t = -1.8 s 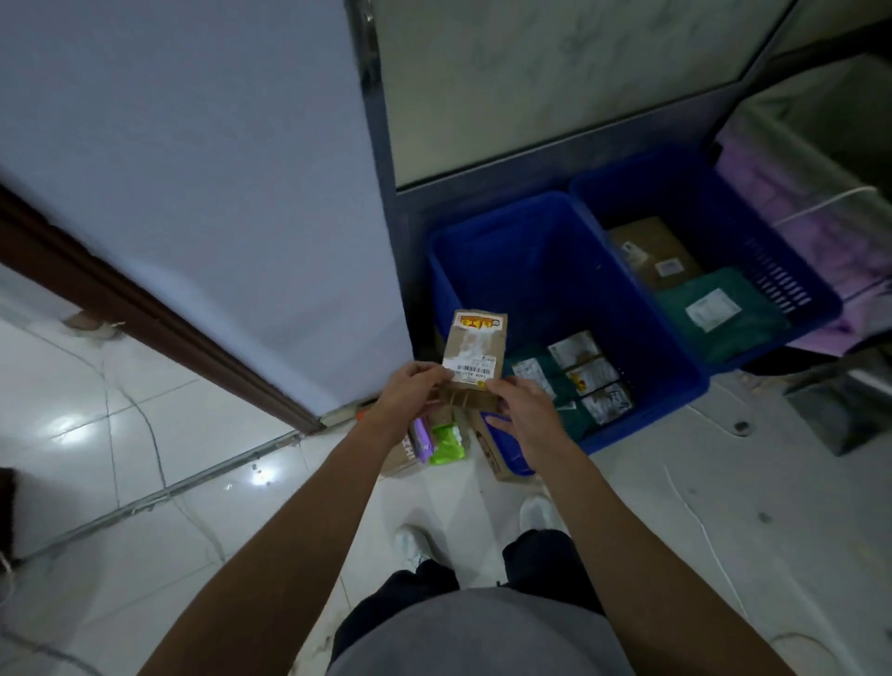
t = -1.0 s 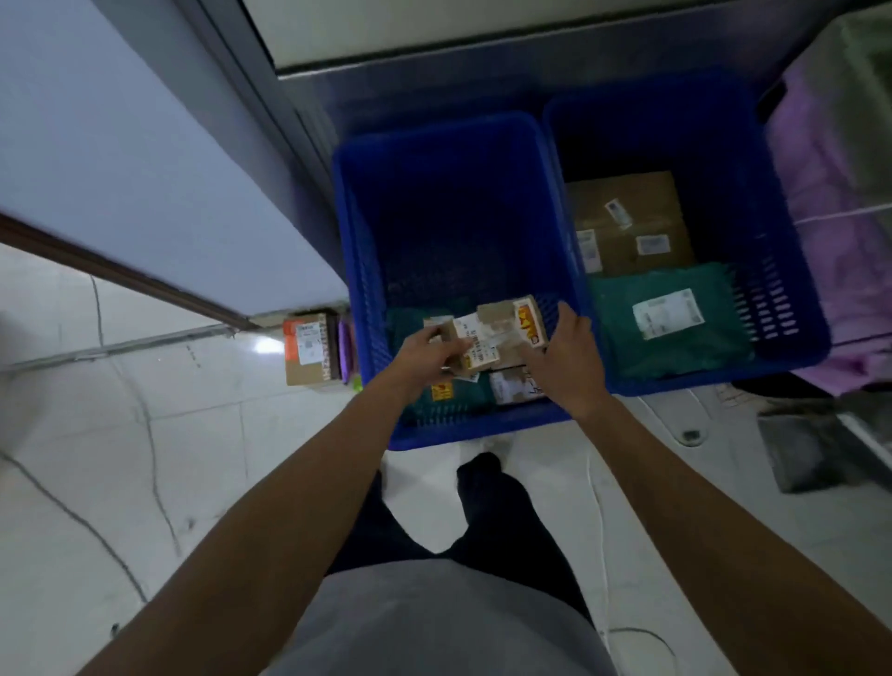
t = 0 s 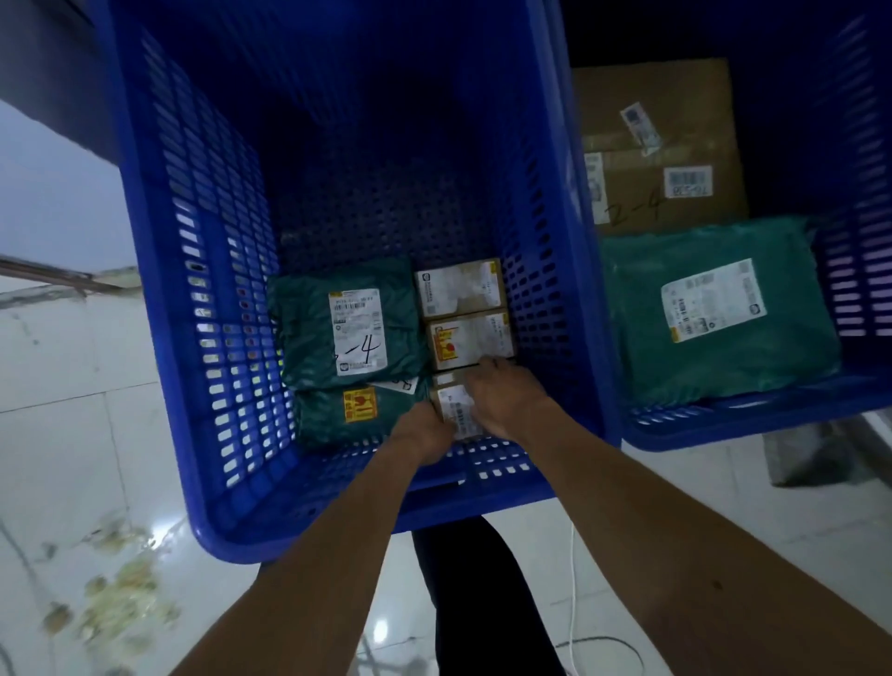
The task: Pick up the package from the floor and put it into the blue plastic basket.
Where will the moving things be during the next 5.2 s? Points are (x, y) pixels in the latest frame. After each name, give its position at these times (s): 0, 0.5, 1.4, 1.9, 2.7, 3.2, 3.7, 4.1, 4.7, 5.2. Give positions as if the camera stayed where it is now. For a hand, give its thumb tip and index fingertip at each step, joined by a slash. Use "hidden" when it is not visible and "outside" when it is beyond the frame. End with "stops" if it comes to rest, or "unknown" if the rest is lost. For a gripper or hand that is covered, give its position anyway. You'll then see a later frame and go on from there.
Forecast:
small taped cardboard box with yellow sticker: (471, 404) (474, 404) (472, 398) (472, 398) (482, 388) stops
left hand: (449, 427)/(448, 426) (449, 420)/(446, 417) (445, 413)/(428, 397) (444, 417)/(425, 396) (389, 410)/(363, 399) (214, 474)/(203, 478) outside outside (15, 434)/(20, 449) (148, 372)/(144, 364)
right hand: (481, 401)/(473, 380) (481, 398)/(479, 371) (474, 418)/(455, 369) (460, 421)/(462, 368) (433, 472)/(472, 425) (346, 537)/(393, 558) outside/(16, 604) outside (59, 433)/(97, 411) (180, 376)/(211, 349)

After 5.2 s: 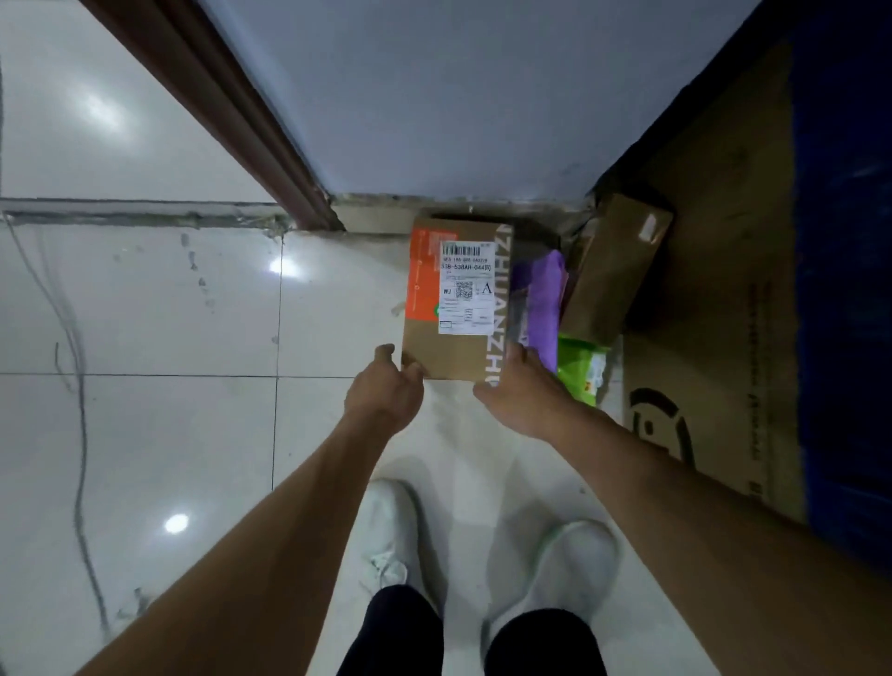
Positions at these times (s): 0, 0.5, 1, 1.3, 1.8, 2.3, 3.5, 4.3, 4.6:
orange and brown cardboard box: (457, 300) (449, 301) (483, 266) hidden hidden hidden hidden hidden hidden
left hand: (413, 365)/(390, 349) (411, 367)/(422, 340) (372, 407)/(420, 347) unknown
right hand: (475, 385)/(509, 348) (474, 354)/(478, 334) (565, 403)/(537, 337) unknown

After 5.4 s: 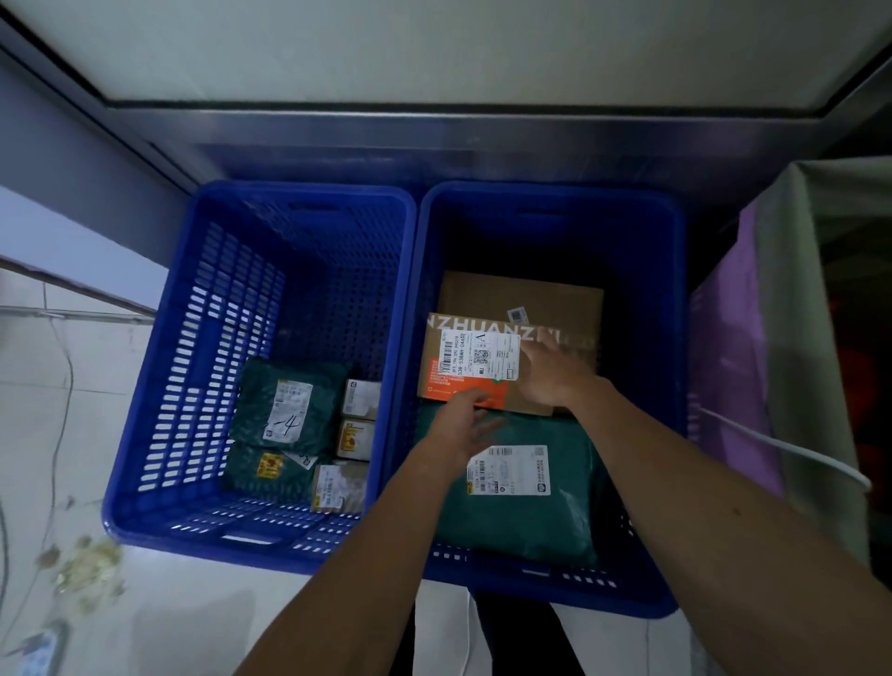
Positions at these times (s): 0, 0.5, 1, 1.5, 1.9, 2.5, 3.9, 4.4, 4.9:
long brown box with yellow fragile sticker: hidden hidden hidden hidden hidden (265, 360) (265, 360) (283, 359) (261, 361)
left hand: (492, 397)/(495, 397) (456, 396)/(446, 399) (272, 465)/(298, 468) (41, 551)/(54, 556) outside outside (189, 390)/(199, 392) (217, 399)/(221, 400) (208, 387)/(211, 391)
right hand: (509, 382)/(517, 337) (533, 467)/(544, 446) (403, 515)/(426, 497) (224, 578)/(270, 537) (53, 629)/(114, 603) (19, 506)/(69, 479) (222, 408)/(250, 403) (267, 372)/(301, 379) (247, 383)/(286, 382)

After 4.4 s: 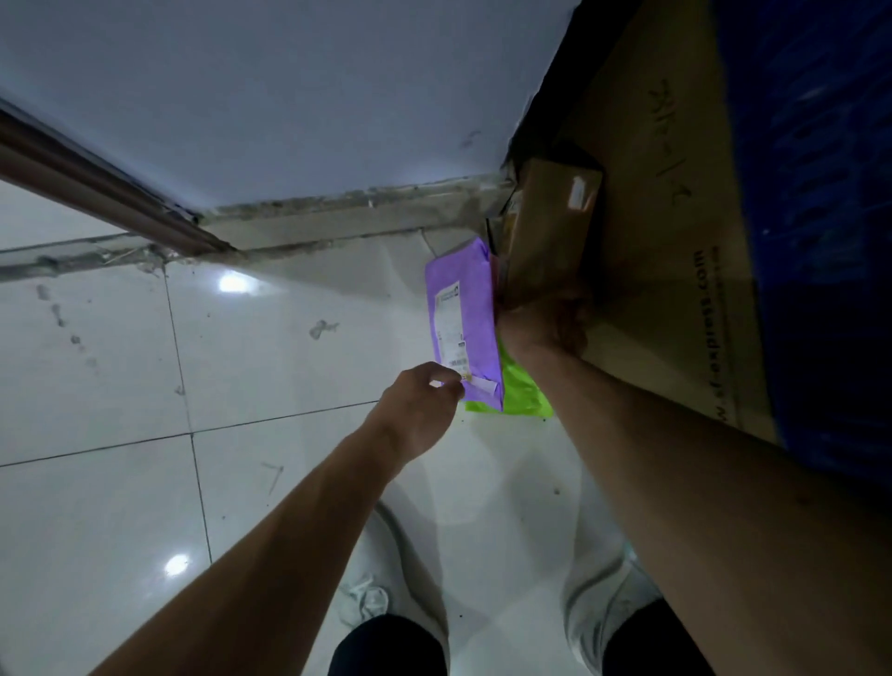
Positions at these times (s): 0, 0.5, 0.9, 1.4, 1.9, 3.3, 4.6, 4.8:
long brown box with yellow fragile sticker: (546, 248) (565, 252) (640, 311) hidden hidden hidden hidden hidden
left hand: (460, 388)/(467, 388) (482, 360)/(485, 369) (557, 415)/(558, 414) unknown
right hand: (497, 295)/(586, 289) (524, 323)/(625, 294) (569, 512)/(744, 385) unknown

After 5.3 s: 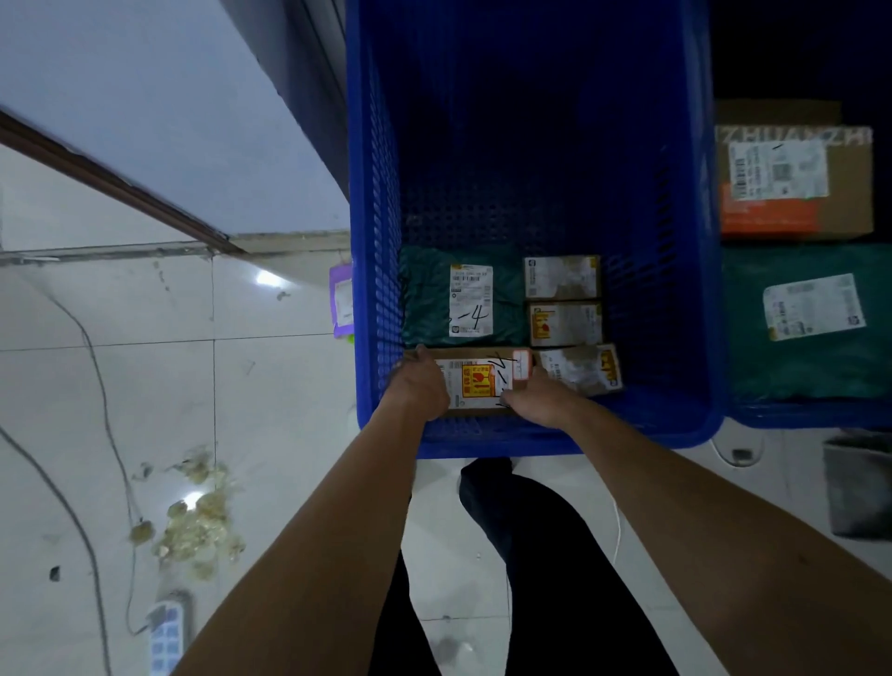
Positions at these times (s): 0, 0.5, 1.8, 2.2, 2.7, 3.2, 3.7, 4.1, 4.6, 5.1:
purple mailer bag: (343, 300) (343, 300) (343, 300) (343, 300) (342, 296) (342, 300) (262, 281) (129, 237) outside outside
left hand: (434, 394)/(412, 344) (456, 403)/(437, 382) (145, 301)/(160, 312) (243, 317)/(255, 318) (330, 326)/(335, 319) (330, 319)/(334, 313) (251, 250)/(268, 224) (119, 188)/(151, 149) outside outside
right hand: (499, 397)/(508, 382) (520, 396)/(550, 372) (221, 325)/(243, 333) (290, 340)/(301, 354) (363, 317)/(379, 321) (349, 307)/(355, 316) (260, 266)/(274, 277) (168, 203)/(145, 188) outside outside

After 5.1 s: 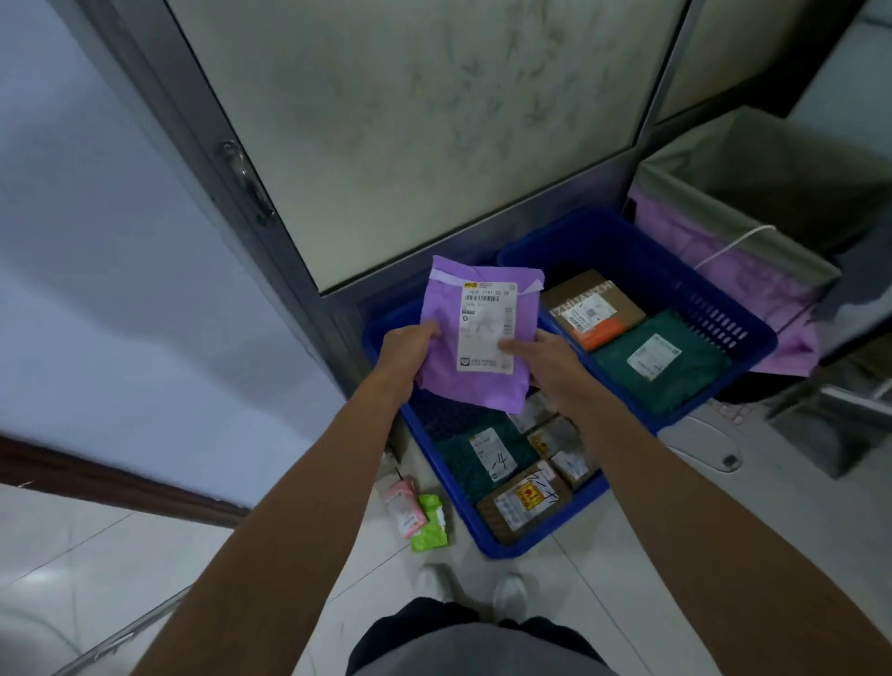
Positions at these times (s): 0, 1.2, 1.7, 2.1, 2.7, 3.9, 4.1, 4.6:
purple mailer bag: (478, 332) (501, 371) (489, 392) (493, 445) (492, 450) stops
left hand: (439, 333)/(441, 341) (493, 392)/(488, 388) (492, 428)/(489, 423) (487, 463)/(461, 460) (501, 489)/(487, 462) (513, 474)/(479, 440) (529, 496)/(490, 467) (449, 559)/(410, 528)
right hand: (496, 350)/(498, 339) (537, 365)/(533, 370) (517, 396)/(510, 390) (512, 444)/(505, 443) (510, 428)/(520, 422) (519, 473)/(534, 492) (532, 481)/(542, 488) (483, 529)/(487, 530)

